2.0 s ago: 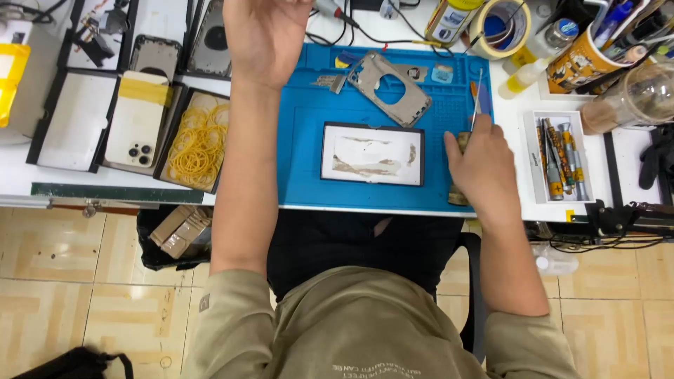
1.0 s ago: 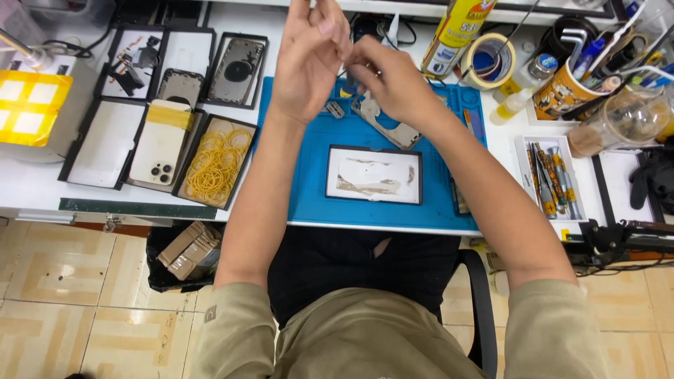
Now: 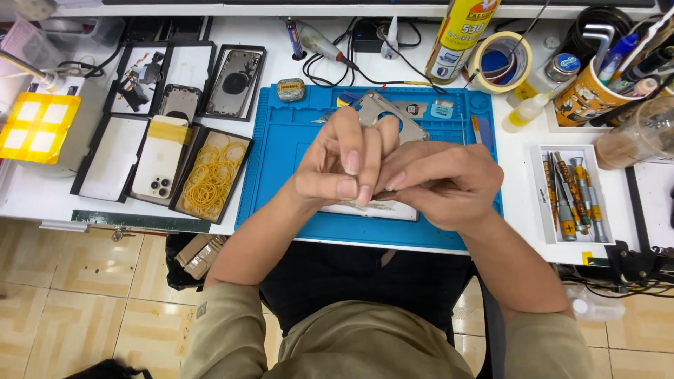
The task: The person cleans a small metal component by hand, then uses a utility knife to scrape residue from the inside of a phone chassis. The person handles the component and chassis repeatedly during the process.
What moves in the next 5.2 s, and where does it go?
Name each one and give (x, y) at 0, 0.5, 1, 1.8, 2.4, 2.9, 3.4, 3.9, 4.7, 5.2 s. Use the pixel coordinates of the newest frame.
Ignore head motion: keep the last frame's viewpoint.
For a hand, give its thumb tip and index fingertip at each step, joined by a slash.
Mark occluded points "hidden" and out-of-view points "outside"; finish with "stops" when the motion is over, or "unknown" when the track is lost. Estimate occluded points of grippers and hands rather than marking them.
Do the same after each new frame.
small metal blade: (381, 195) (379, 197) (379, 194) (375, 192) (376, 187) (379, 176) (373, 180) stops
left hand: (354, 195)/(349, 165) (355, 198)/(355, 162) (355, 196)/(358, 168) (357, 197)/(357, 165) (359, 189)/(359, 158) (355, 182)/(358, 145) (360, 190)/(346, 140) (358, 188)/(338, 149) stops
right hand: (379, 190)/(394, 184) (376, 195)/(392, 194) (380, 188)/(393, 182) (387, 190)/(401, 182) (385, 184)/(400, 173) (383, 175)/(396, 161) (373, 179)/(387, 164) (377, 178)/(392, 166) stops

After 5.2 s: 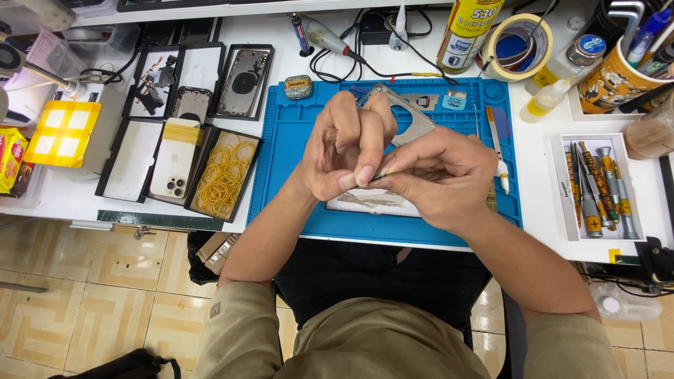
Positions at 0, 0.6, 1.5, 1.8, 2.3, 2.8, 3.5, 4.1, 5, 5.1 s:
small metal blade: (376, 178) (377, 177) (378, 176) (378, 174) (378, 173) (378, 171) (379, 165) stops
left hand: (358, 186)/(339, 152) (360, 185)/(340, 154) (361, 181)/(339, 152) (362, 179)/(339, 152) (363, 179)/(340, 152) (364, 179)/(341, 153) (371, 180)/(329, 143) (376, 177)/(328, 154) (381, 173)/(333, 153) (381, 173)/(334, 152)
right hand: (381, 177)/(396, 163) (382, 177)/(398, 163) (379, 173)/(396, 162) (379, 172)/(397, 162) (381, 172)/(397, 159) (382, 171)/(397, 159) (383, 162)/(392, 149) (395, 163)/(406, 151) (389, 161)/(400, 153) (388, 161)/(398, 153)

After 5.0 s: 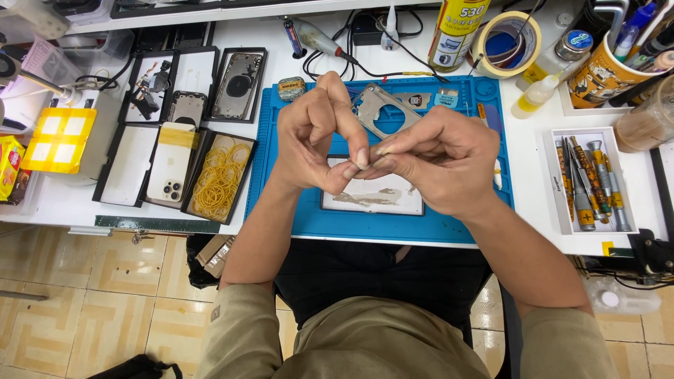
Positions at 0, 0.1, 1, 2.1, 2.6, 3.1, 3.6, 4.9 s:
small metal blade: (372, 162) (372, 161) (377, 147) (380, 138) (375, 135) (380, 134) (380, 133) (385, 121)
left hand: (369, 169)/(322, 151) (370, 169)/(323, 150) (365, 149)/(324, 136) (365, 139)/(322, 131) (364, 133)/(318, 133) (369, 131)/(320, 135) (369, 131)/(318, 134) (374, 123)/(324, 130)
right hand: (377, 157)/(387, 149) (376, 157)/(385, 149) (382, 149)/(393, 133) (384, 142)/(397, 127) (387, 135)/(395, 120) (388, 133)/(402, 119) (388, 132)/(401, 119) (390, 124)/(401, 114)

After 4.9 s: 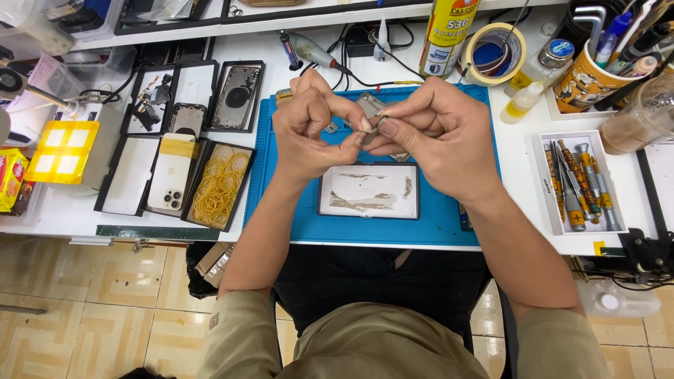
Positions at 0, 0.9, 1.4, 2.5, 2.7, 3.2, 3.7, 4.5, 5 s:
small metal blade: (374, 126) (378, 125) (381, 122) (386, 152) (383, 163) (382, 165) (374, 167) (379, 163) (380, 161)
left hand: (363, 129)/(317, 136) (367, 130)/(320, 135) (370, 130)/(321, 136) (369, 148)/(318, 165) (366, 155)/(318, 176) (367, 159)/(319, 183) (361, 156)/(315, 178) (366, 162)/(318, 184) (363, 155)/(317, 183)
right hand: (378, 129)/(389, 119) (383, 127)/(393, 118) (386, 127)/(394, 119) (402, 149)/(404, 139) (394, 158)/(397, 147) (393, 168)/(402, 151) (388, 166)/(399, 153) (392, 162)/(397, 145) (389, 157)/(398, 144)

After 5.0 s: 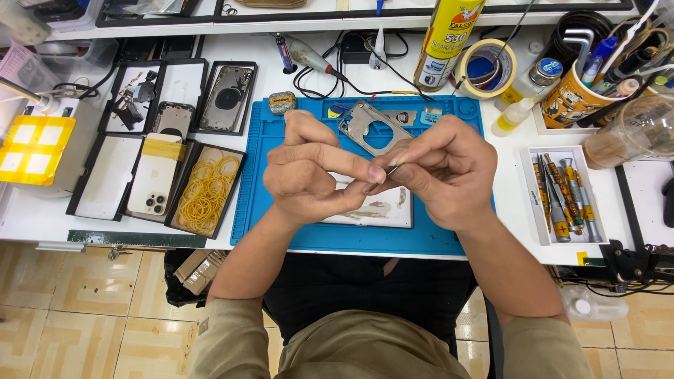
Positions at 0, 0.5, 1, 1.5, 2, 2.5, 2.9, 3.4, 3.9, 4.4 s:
left hand: (371, 168)/(323, 196) (371, 166)/(323, 191) (371, 163)/(324, 189) (369, 163)/(325, 180) (373, 173)/(331, 202) (376, 174)/(338, 199) (376, 171)/(340, 198) (377, 172)/(339, 204) (376, 171)/(351, 199) (373, 159)/(354, 188)
right hand: (398, 172)/(407, 158) (398, 172)/(409, 157) (396, 169)/(406, 155) (398, 171)/(399, 124) (384, 176)/(389, 173) (385, 172)/(393, 169) (387, 166)/(395, 163) (389, 165)/(397, 167) (388, 162)/(393, 167) (390, 150)/(391, 155)

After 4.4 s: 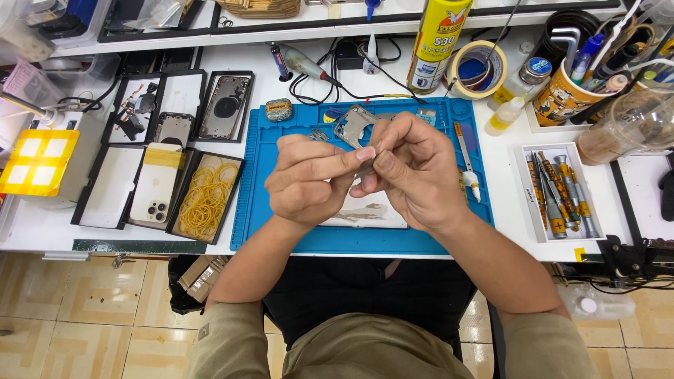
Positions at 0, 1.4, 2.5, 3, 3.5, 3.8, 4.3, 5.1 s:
small metal blade: (366, 168) (370, 199) (367, 196) (363, 193) (367, 188) (368, 184) (407, 163) (400, 172)
left hand: (362, 160)/(345, 189) (369, 187)/(326, 211) (373, 187)/(337, 211) (368, 184)/(345, 201) (371, 176)/(346, 205) (371, 175)/(347, 204) (357, 183)/(308, 197) (356, 200)/(305, 200)
right hand: (377, 151)/(379, 156) (379, 197)/(389, 181) (378, 184)/(383, 177) (377, 179)/(381, 173) (373, 165)/(375, 172) (374, 162)/(376, 173) (421, 159)/(424, 148) (398, 181)/(405, 165)

